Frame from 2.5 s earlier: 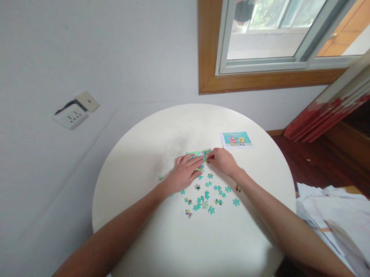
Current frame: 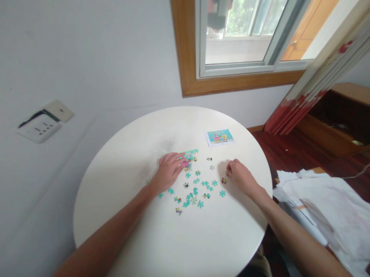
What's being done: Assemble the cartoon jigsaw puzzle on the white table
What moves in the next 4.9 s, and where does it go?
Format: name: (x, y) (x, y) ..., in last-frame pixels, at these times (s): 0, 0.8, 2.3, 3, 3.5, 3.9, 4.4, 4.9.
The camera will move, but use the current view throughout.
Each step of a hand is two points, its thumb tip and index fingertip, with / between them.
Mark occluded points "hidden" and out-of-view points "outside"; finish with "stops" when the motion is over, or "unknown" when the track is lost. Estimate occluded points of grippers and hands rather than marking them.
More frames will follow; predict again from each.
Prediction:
yellow and teal puzzle piece: (228, 171) (198, 154) (199, 159) stops
left hand: (184, 165)/(189, 161) (186, 166)/(191, 162) (188, 168)/(191, 162) (187, 168)/(191, 163) (177, 160)/(181, 154) (177, 160)/(180, 157) (177, 161)/(181, 158) (180, 163)/(184, 162)
right hand: (229, 173)/(228, 172) (199, 154)/(198, 155) (202, 152)/(200, 153) (201, 158)/(198, 158) (213, 145)/(212, 146) (215, 152)/(212, 153) (211, 161)/(210, 160) (212, 160)/(211, 159)

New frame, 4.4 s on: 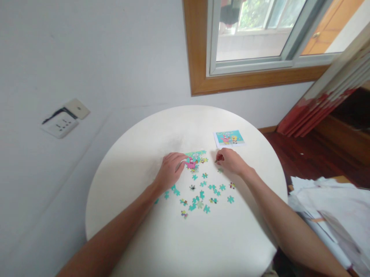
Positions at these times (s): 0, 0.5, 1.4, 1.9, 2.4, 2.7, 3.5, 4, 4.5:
teal puzzle piece with dark and yellow marks: (184, 202) (184, 202) (184, 202) (183, 203) (185, 199) (193, 171) (185, 182) stops
left hand: (184, 162)/(189, 159) (187, 164)/(191, 162) (187, 205)/(186, 200) (183, 205)/(184, 205) (183, 202)/(180, 202) (193, 178)/(192, 175) (183, 184)/(183, 185) (188, 171)/(188, 174) (192, 170)/(197, 167)
right hand: (219, 163)/(218, 162) (220, 162)/(220, 161) (221, 154)/(221, 156) (220, 154)/(220, 157) (218, 152)/(218, 155) (205, 165)/(202, 166) (216, 153)/(214, 154) (235, 186)/(233, 184) (233, 190)/(231, 190)

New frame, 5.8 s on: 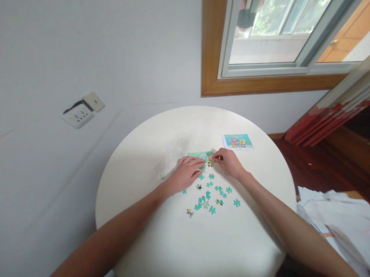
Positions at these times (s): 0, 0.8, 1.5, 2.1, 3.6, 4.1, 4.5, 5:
left hand: (203, 172)/(207, 166) (203, 172)/(207, 166) (205, 175)/(211, 166) (194, 161)/(199, 159) (197, 189)/(197, 187) (199, 189)/(196, 189) (187, 175)/(186, 176) (189, 182)/(191, 183)
right hand: (214, 159)/(211, 161) (213, 166)/(209, 167) (217, 161)/(210, 163) (219, 164)/(209, 167) (221, 159)/(213, 159) stops

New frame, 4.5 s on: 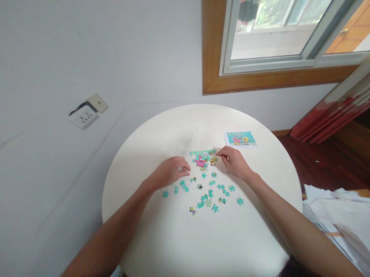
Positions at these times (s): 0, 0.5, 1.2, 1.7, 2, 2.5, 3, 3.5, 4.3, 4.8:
teal puzzle piece with dark and yellow marks: (193, 179) (193, 179) (201, 170) (202, 166) (201, 164) (202, 168) (209, 161) stops
left hand: (189, 173)/(188, 174) (192, 180)/(193, 181) (201, 173)/(200, 170) (201, 166)/(201, 165) (202, 165)/(201, 165) (203, 168)/(201, 168) (200, 170)/(207, 165) stops
right hand: (224, 157)/(216, 157) (224, 157)/(216, 157) (202, 173)/(201, 176) (203, 169)/(206, 167) (207, 165)/(206, 164) (206, 173)/(202, 174) (213, 165)/(211, 166) (211, 165)/(209, 168) (219, 163)/(208, 166) (221, 158)/(210, 160)

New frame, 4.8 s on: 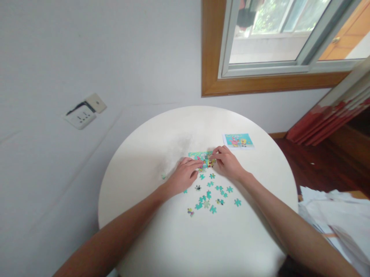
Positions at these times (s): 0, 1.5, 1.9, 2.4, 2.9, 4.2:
yellow and pink puzzle piece: (191, 212) (191, 212) (191, 212) (191, 212) (190, 210) (200, 173)
left hand: (197, 171)/(206, 166) (196, 167)/(201, 168) (198, 190)/(199, 184) (197, 187)/(199, 188) (189, 215)/(191, 214) (200, 174)/(199, 167)
right hand: (220, 159)/(209, 161) (220, 158)/(213, 159) (223, 156)/(217, 156) (223, 156)/(216, 156) (222, 156)/(216, 156) (200, 173)/(202, 173)

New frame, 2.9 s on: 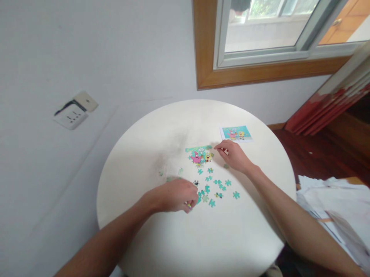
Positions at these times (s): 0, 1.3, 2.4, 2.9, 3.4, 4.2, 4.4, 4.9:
yellow and pink puzzle piece: (189, 205) (197, 168) (205, 158) (197, 165) stops
left hand: (188, 210)/(190, 209) (197, 170)/(196, 162) (192, 165)/(194, 165) (194, 168)/(195, 167) (194, 167)/(196, 167) (184, 156)/(191, 155) (192, 163)/(195, 159) (197, 167)/(201, 162)
right hand: (219, 150)/(213, 150) (196, 168)/(199, 169) (209, 156)/(204, 156) (205, 164)/(197, 164) (206, 164)/(196, 163) (218, 151)/(209, 151) (222, 148)/(213, 149) (222, 148)/(213, 149)

